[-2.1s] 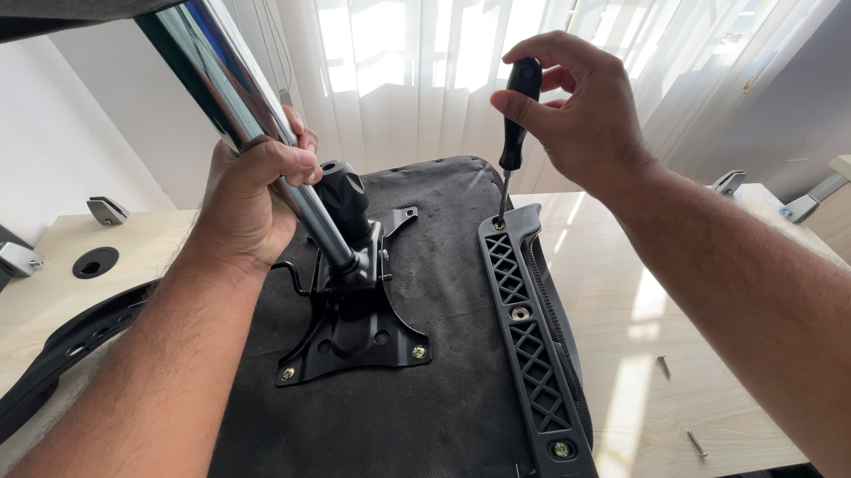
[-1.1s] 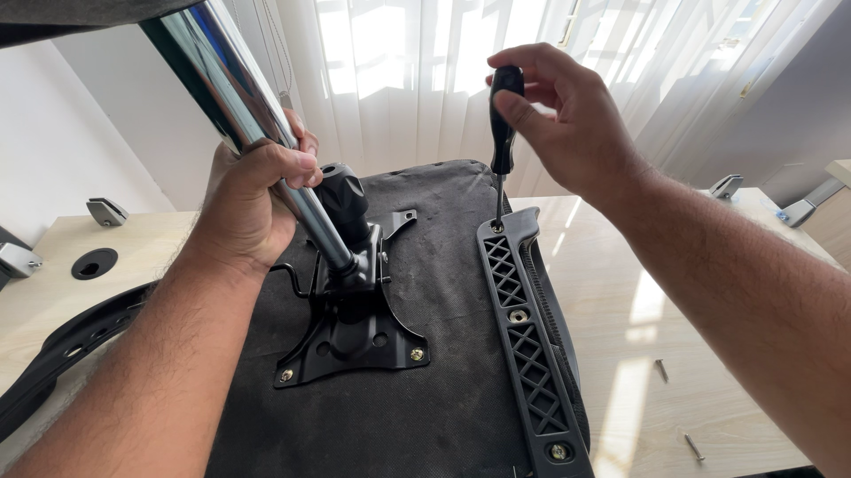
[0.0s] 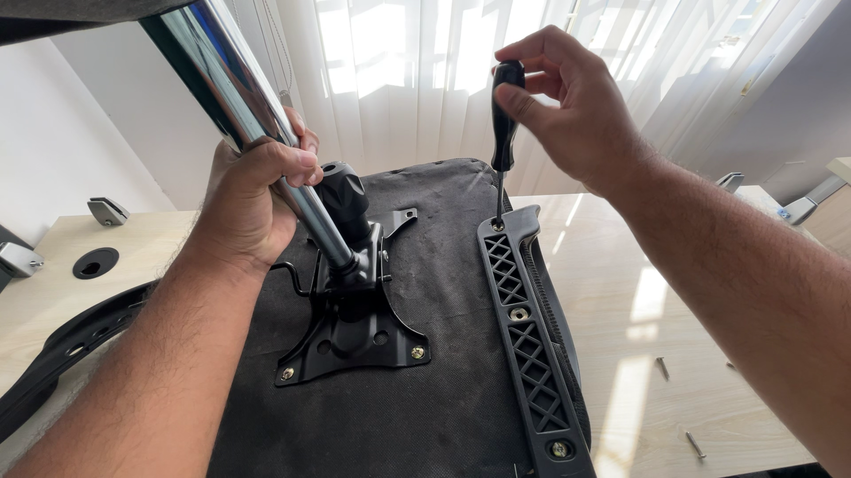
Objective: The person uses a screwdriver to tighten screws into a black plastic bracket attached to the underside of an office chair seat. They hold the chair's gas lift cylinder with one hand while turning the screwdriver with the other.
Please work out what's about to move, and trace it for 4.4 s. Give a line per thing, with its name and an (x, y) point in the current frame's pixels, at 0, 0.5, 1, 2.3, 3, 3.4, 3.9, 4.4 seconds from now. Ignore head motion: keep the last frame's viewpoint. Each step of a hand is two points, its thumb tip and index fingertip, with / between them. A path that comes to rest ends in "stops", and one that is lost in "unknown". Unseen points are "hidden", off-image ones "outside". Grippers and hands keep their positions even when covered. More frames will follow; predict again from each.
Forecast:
right hand: (498, 97)/(504, 57) (500, 97)/(487, 57) (496, 99)/(491, 64) (499, 95)/(522, 66) (496, 101)/(518, 63) (483, 102)/(470, 73) (508, 89)/(496, 48) (499, 102)/(515, 59)

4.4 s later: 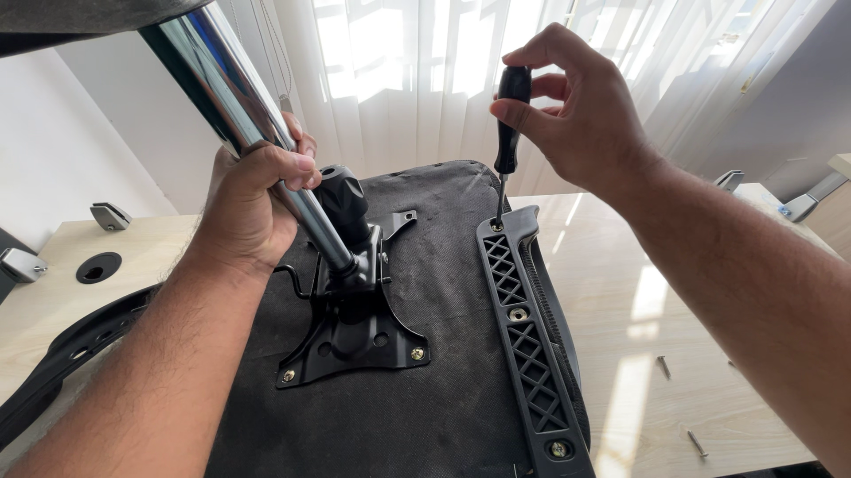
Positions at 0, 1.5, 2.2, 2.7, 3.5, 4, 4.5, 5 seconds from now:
right hand: (495, 106)/(511, 63) (495, 110)/(484, 70) (495, 104)/(477, 75) (494, 92)/(483, 64) (481, 110)/(486, 73) (491, 108)/(490, 75) (485, 113)/(484, 72) (487, 111)/(488, 68)

